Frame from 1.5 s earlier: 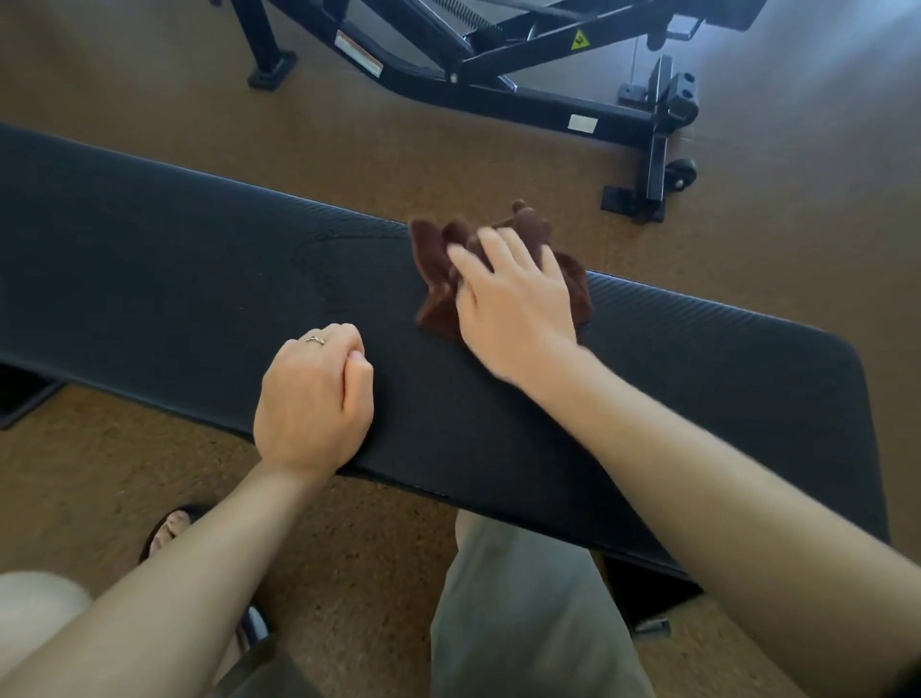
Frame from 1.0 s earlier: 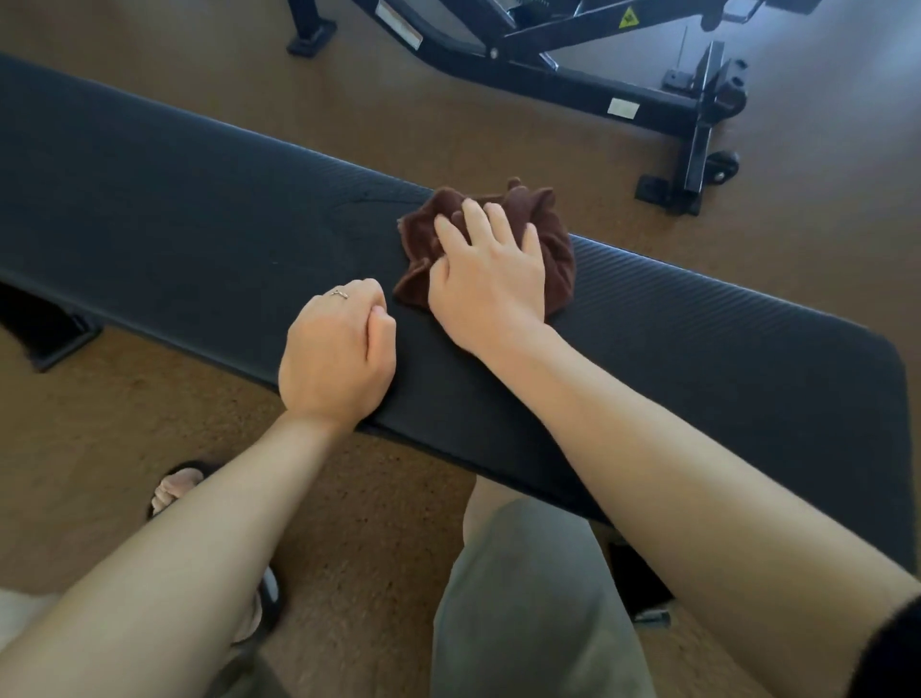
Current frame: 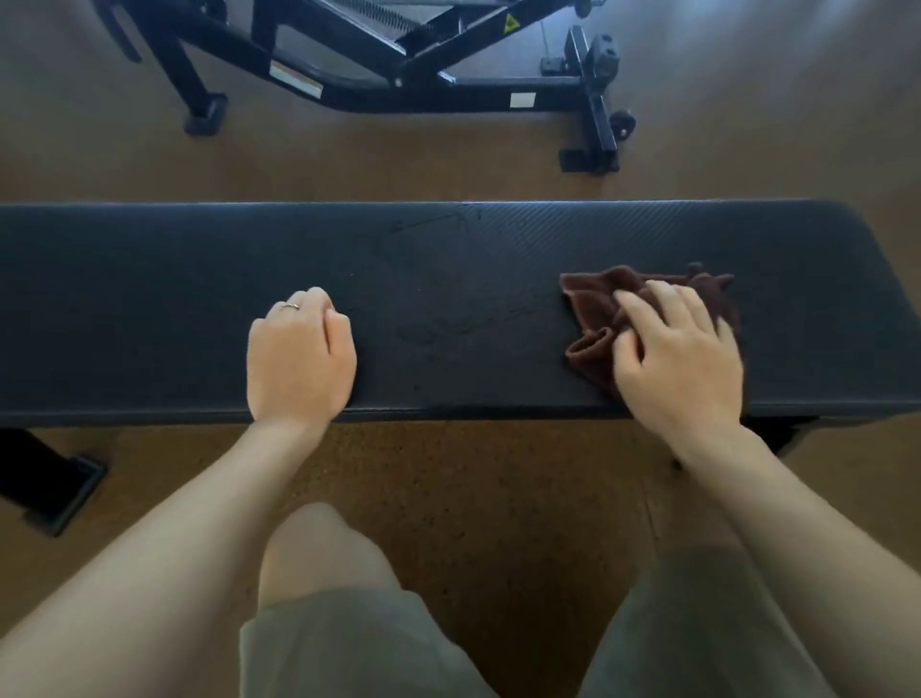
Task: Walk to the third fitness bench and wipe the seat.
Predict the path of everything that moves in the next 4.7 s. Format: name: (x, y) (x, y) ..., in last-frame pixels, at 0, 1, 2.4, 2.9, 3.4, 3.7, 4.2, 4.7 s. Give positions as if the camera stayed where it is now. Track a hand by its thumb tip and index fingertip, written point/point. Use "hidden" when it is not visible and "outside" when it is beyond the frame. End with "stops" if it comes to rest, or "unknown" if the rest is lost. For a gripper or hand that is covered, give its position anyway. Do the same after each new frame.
brown cleaning cloth: (651, 328) (451, 320) (404, 250) (605, 225) (539, 243) (441, 305) (539, 322) (584, 283)
right hand: (621, 331)/(618, 299) (493, 308)/(485, 293) (345, 264)/(359, 224) (579, 226)/(586, 220) (522, 251)/(521, 234) (392, 329)/(395, 298) (491, 333)/(500, 299) (550, 279)/(562, 254)

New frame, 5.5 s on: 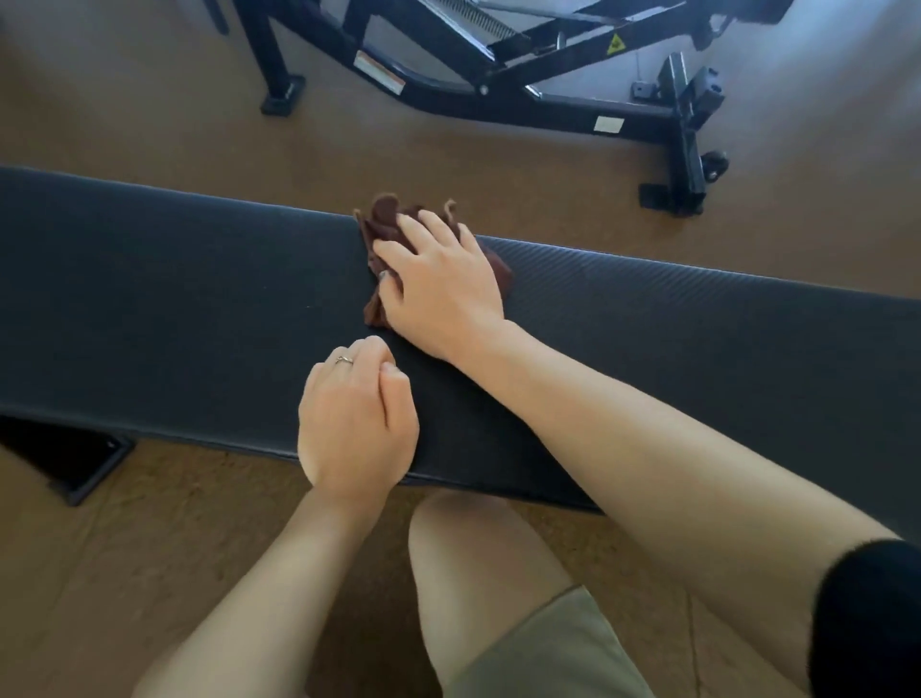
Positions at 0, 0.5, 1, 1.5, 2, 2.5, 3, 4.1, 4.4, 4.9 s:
brown cleaning cloth: (424, 262) (385, 291) (570, 261) (379, 277) (327, 265) (358, 387) (394, 413) (246, 216) (267, 327) (254, 302)
left hand: (375, 363)/(383, 389) (259, 342)/(276, 367) (258, 349)/(276, 366) (237, 343)/(259, 365) (167, 352)/(186, 365) (160, 353)/(182, 364) (153, 352)/(176, 363) (42, 352)/(70, 359) stops
right hand: (394, 271)/(387, 253) (350, 310)/(337, 294) (562, 264)/(555, 248) (344, 300)/(336, 272) (286, 286)/(289, 269) (322, 427)/(307, 398) (380, 456)/(348, 423) (245, 222)/(242, 214) (240, 358)/(231, 332) (227, 330)/(223, 310)

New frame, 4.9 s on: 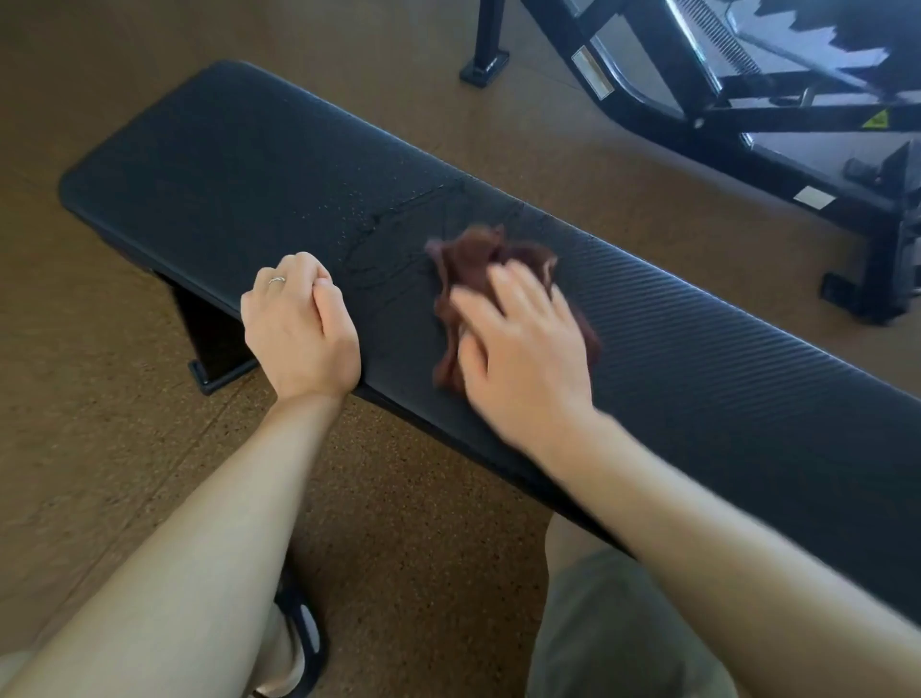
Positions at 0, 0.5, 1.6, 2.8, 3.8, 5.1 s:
brown cleaning cloth: (504, 305) (543, 269) (532, 270) (606, 263) (372, 259) (359, 159)
left hand: (313, 293)/(325, 302) (311, 292)/(324, 305) (311, 292)/(322, 304) (315, 292)/(322, 302) (281, 210)/(273, 225) (257, 204)/(264, 223)
right hand: (475, 325)/(466, 300) (568, 208)/(516, 217) (469, 280)/(484, 252) (560, 243)/(569, 238) (322, 287)/(344, 253) (325, 164)/(340, 156)

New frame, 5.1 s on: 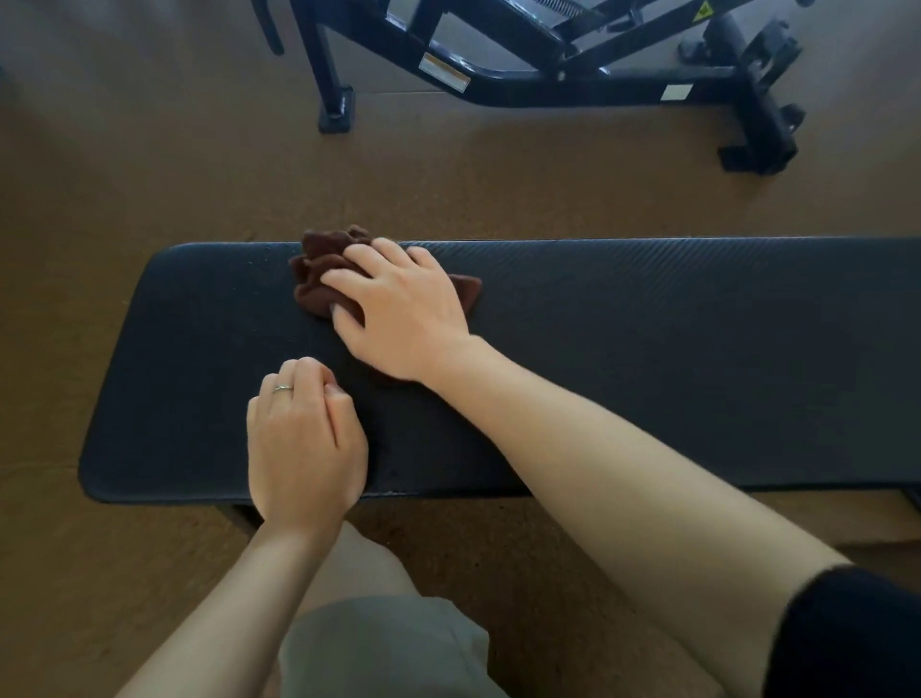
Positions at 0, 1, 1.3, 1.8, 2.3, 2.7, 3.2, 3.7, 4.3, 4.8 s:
brown cleaning cloth: (368, 282) (637, 282) (524, 288) (640, 257) (707, 265) (491, 278) (602, 342) (668, 297) (520, 285) (397, 291)
right hand: (346, 306)/(344, 287) (622, 272)/(623, 246) (493, 309)/(501, 288) (595, 227)/(604, 230) (695, 233)/(698, 228) (452, 285)/(464, 270) (546, 357)/(567, 315) (650, 300)/(663, 263) (526, 295)/(513, 256) (379, 335)/(363, 297)

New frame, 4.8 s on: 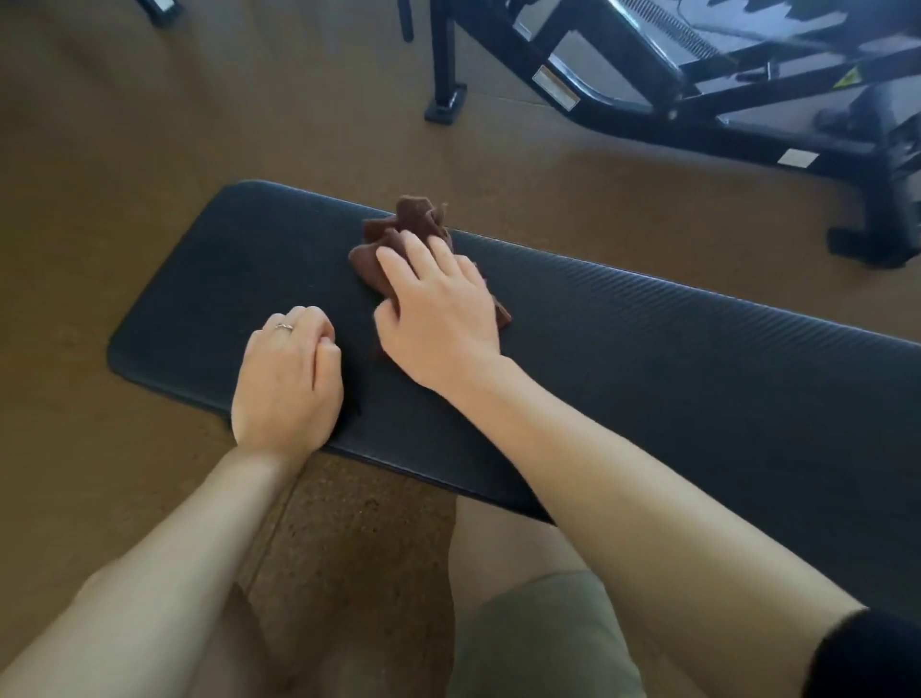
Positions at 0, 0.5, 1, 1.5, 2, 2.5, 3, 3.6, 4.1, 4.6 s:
brown cleaning cloth: (420, 268) (438, 295) (461, 358) (415, 382) (337, 386) (285, 355) (330, 294) (453, 259) (358, 233) (434, 257)
left hand: (315, 337)/(326, 354) (209, 291)/(231, 285) (220, 300)/(235, 289) (219, 299)/(237, 289) (201, 291)/(233, 286) (194, 289)/(227, 288) (193, 291)/(228, 287) (194, 296)/(222, 290) stops
right hand: (390, 303)/(389, 265) (388, 314)/(422, 273) (421, 355)/(471, 329) (394, 381)/(439, 353) (327, 398)/(359, 369) (233, 356)/(264, 326) (286, 302)/(304, 272) (437, 229)/(450, 223) (304, 223)/(328, 209) (396, 255)/(420, 245)

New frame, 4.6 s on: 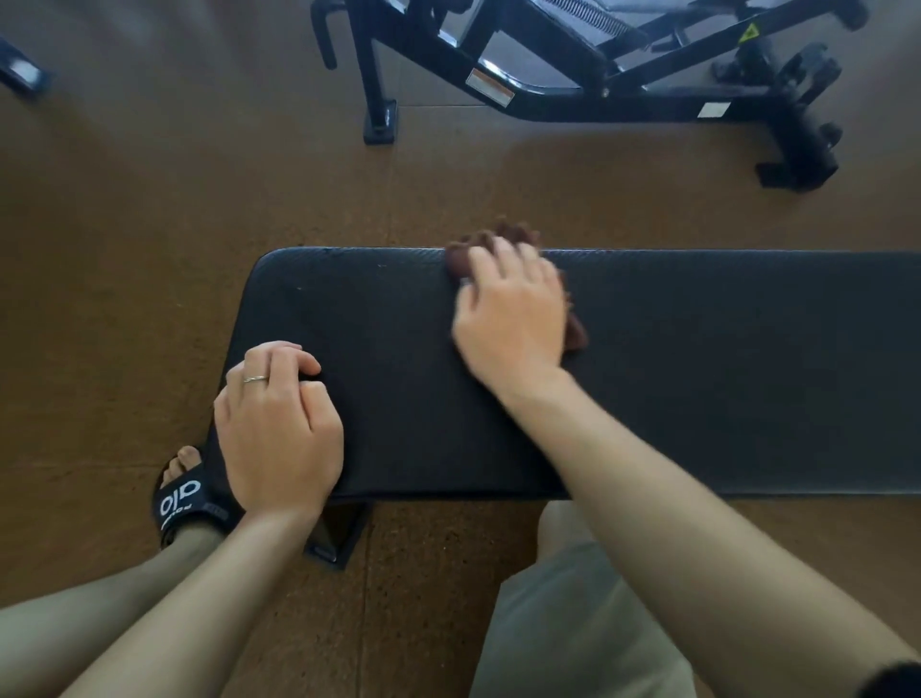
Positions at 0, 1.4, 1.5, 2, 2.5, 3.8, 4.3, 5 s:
brown cleaning cloth: (509, 282) (423, 410) (402, 439) (315, 321) (295, 308) (299, 298) (270, 316) (633, 300)
left hand: (298, 385)/(317, 375) (287, 377)/(300, 367) (248, 378)/(245, 352) (218, 382)/(234, 351) (218, 379)/(230, 347) (207, 380)/(231, 355) (207, 378)/(233, 354) (206, 386)/(235, 355)
right hand: (476, 290)/(486, 274) (396, 446)/(390, 393) (360, 476)/(357, 422) (276, 341)/(277, 305) (255, 302)/(260, 278) (260, 326)/(267, 301) (227, 323)/(235, 309) (600, 284)/(623, 279)

